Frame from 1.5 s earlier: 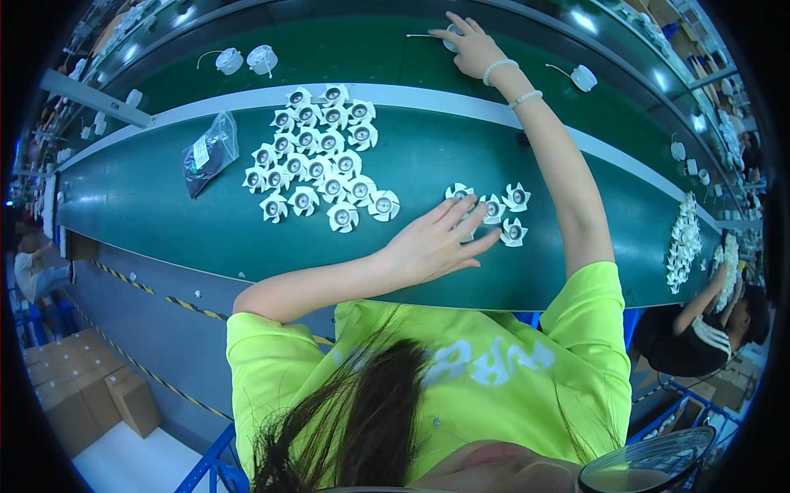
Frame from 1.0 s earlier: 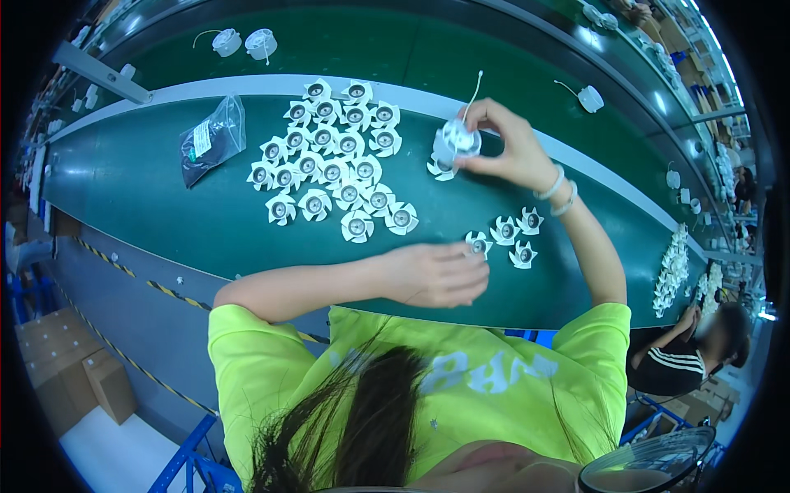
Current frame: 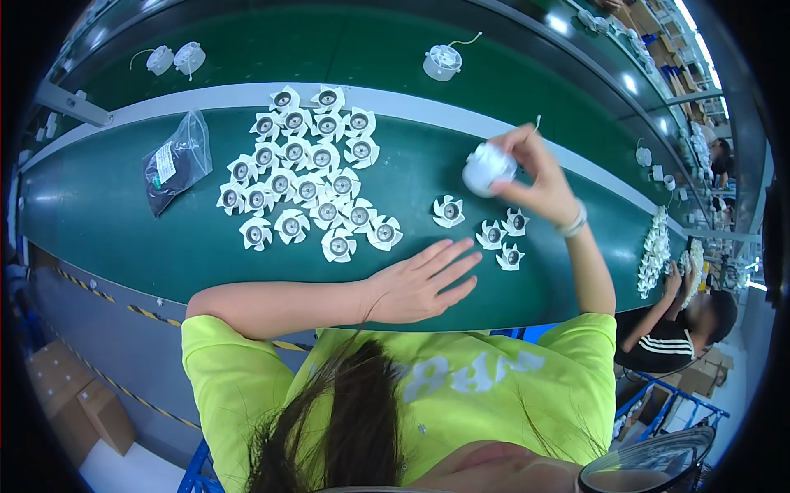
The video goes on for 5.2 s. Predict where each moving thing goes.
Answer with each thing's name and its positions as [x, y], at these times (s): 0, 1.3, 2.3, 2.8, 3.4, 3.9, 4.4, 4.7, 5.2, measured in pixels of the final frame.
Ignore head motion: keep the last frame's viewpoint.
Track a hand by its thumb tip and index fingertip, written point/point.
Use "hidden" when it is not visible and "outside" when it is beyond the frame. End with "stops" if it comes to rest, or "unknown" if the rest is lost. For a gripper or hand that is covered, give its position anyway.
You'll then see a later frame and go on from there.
white fan housing with wire: [489, 169] [327, 27] stops
white fan housing with wire: [643, 157] [643, 157] [643, 157] [614, 133] [510, 131] [525, 101] [489, 49] stops
white fan housing with wire: [657, 173] [657, 173] [657, 173] [657, 173] [657, 173] [657, 173] [617, 139] [507, 136] [458, 182]
white fan impeller: [491, 234] [491, 234] [454, 216] [437, 197] [437, 194] [432, 203] [443, 202] [445, 199] hidden
white fan impeller: [510, 256] [510, 256] [510, 256] [510, 256] [469, 221] [460, 228] [465, 229] [470, 236] [469, 249]
left hand: [447, 298]/[470, 275] [441, 298]/[456, 288] [431, 307]/[454, 297] [436, 295]/[462, 281] [446, 286]/[469, 242] [439, 293]/[462, 252] [440, 290]/[461, 250] [444, 295]/[461, 255] [442, 296]/[460, 263]
right hand: [491, 185]/[500, 154] [482, 86]/[484, 86] [443, 235]/[432, 195] [600, 133]/[613, 111] [494, 173]/[504, 138] [499, 140]/[509, 91] [600, 146]/[612, 134] [504, 161]/[497, 129] [463, 201]/[448, 178]

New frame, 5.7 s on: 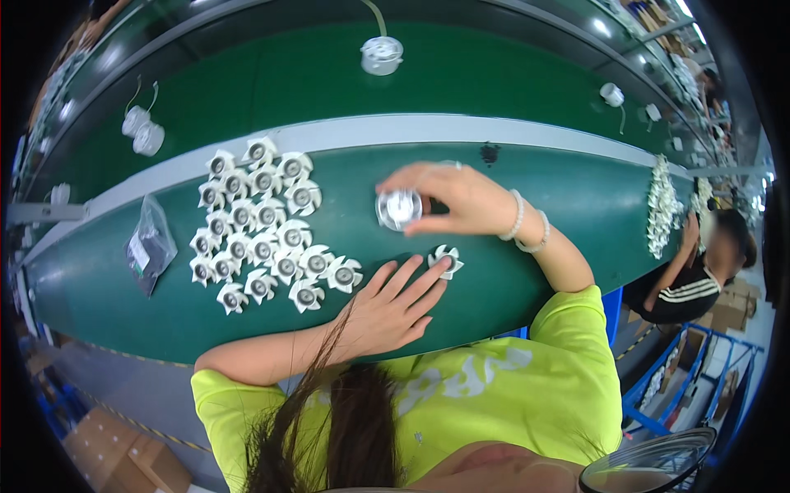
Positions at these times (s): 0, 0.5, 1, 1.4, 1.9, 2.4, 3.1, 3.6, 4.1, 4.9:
white fan housing with wire: [399, 208] [254, 60] stops
white fan housing with wire: [611, 94] [605, 91] [575, 77] [548, 80] [410, 234] [461, 87] [270, 75] stops
white fan housing with wire: [652, 112] [652, 112] [652, 112] [652, 112] [652, 112] [652, 112] [652, 112] [652, 112] [608, 98] [575, 80]
white fan impeller: [446, 260] [434, 253] [432, 244] [430, 237] hidden hidden hidden hidden hidden hidden
white fan impeller: [344, 274] [344, 274] [344, 274] [344, 274] [344, 274] [344, 274] [344, 274] [348, 270] [388, 257] [411, 230]
right hand: [412, 227]/[389, 192] [578, 92]/[583, 87] [568, 88]/[574, 77] [532, 81]/[542, 66] [445, 249]/[418, 225] [470, 102]/[467, 85] [593, 109]/[613, 107] [595, 106]/[606, 105] [582, 102]/[581, 93] [572, 97]/[569, 79]

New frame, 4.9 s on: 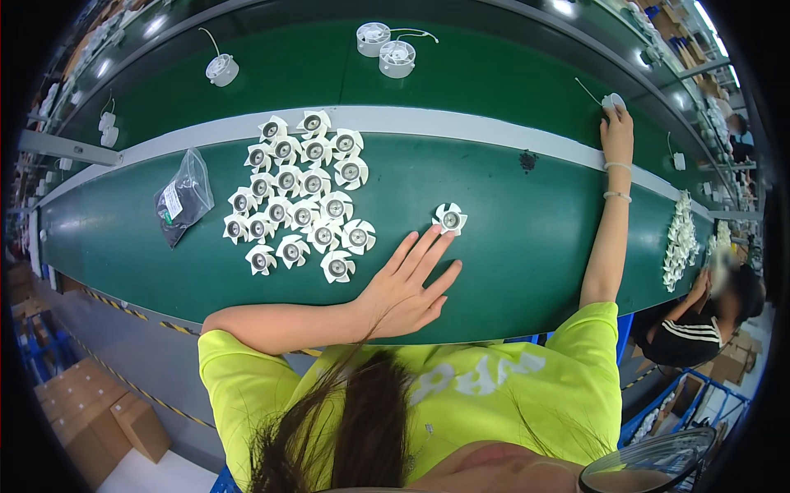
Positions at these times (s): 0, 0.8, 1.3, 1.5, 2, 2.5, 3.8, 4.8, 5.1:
white fan housing with wire: [614, 105] [460, 208] [462, 156] [508, 71] stops
white fan impeller: [358, 235] [359, 237] [361, 235] [398, 233] [398, 235] [388, 232] [427, 244] [417, 232] [424, 233]
left hand: [440, 300]/[455, 267] [440, 296]/[449, 255] [439, 301]/[448, 261] [439, 305]/[451, 268] [426, 305]/[449, 274] [415, 304]/[442, 274] [454, 307]/[473, 271] [451, 301]/[476, 275] [456, 299]/[481, 272]
right hand: [608, 122]/[608, 105] [478, 203]/[462, 188] [469, 184]/[459, 139] [495, 143]/[498, 99] [570, 312]/[609, 310] [611, 348]/[628, 355] [489, 375]/[476, 371] [666, 236]/[676, 241] [662, 241]/[670, 243]

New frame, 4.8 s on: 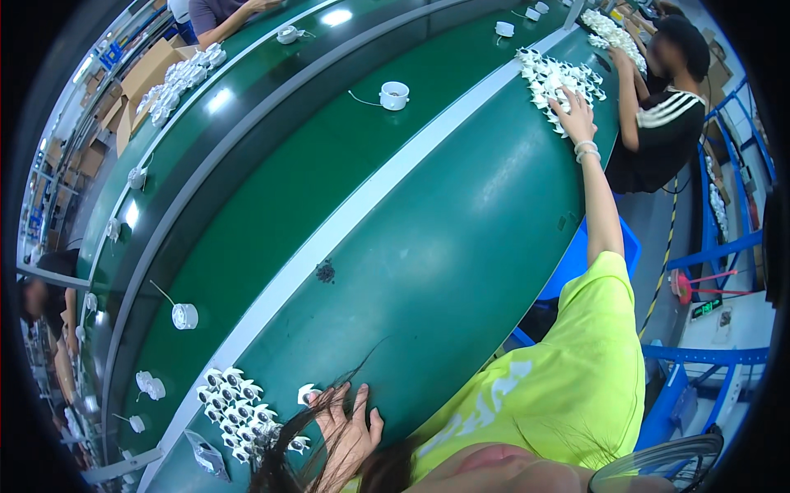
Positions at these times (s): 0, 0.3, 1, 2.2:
bunch of white fan impellers: [562, 108] [563, 118] [402, 319] [342, 351]
left hand: [372, 415]/[365, 391] [375, 411]/[367, 386] [364, 393]/[341, 366] [372, 402]/[360, 381]
right hand: [548, 105]/[564, 92] [550, 114]/[561, 102] [405, 339]/[387, 318] [309, 318]/[280, 311]

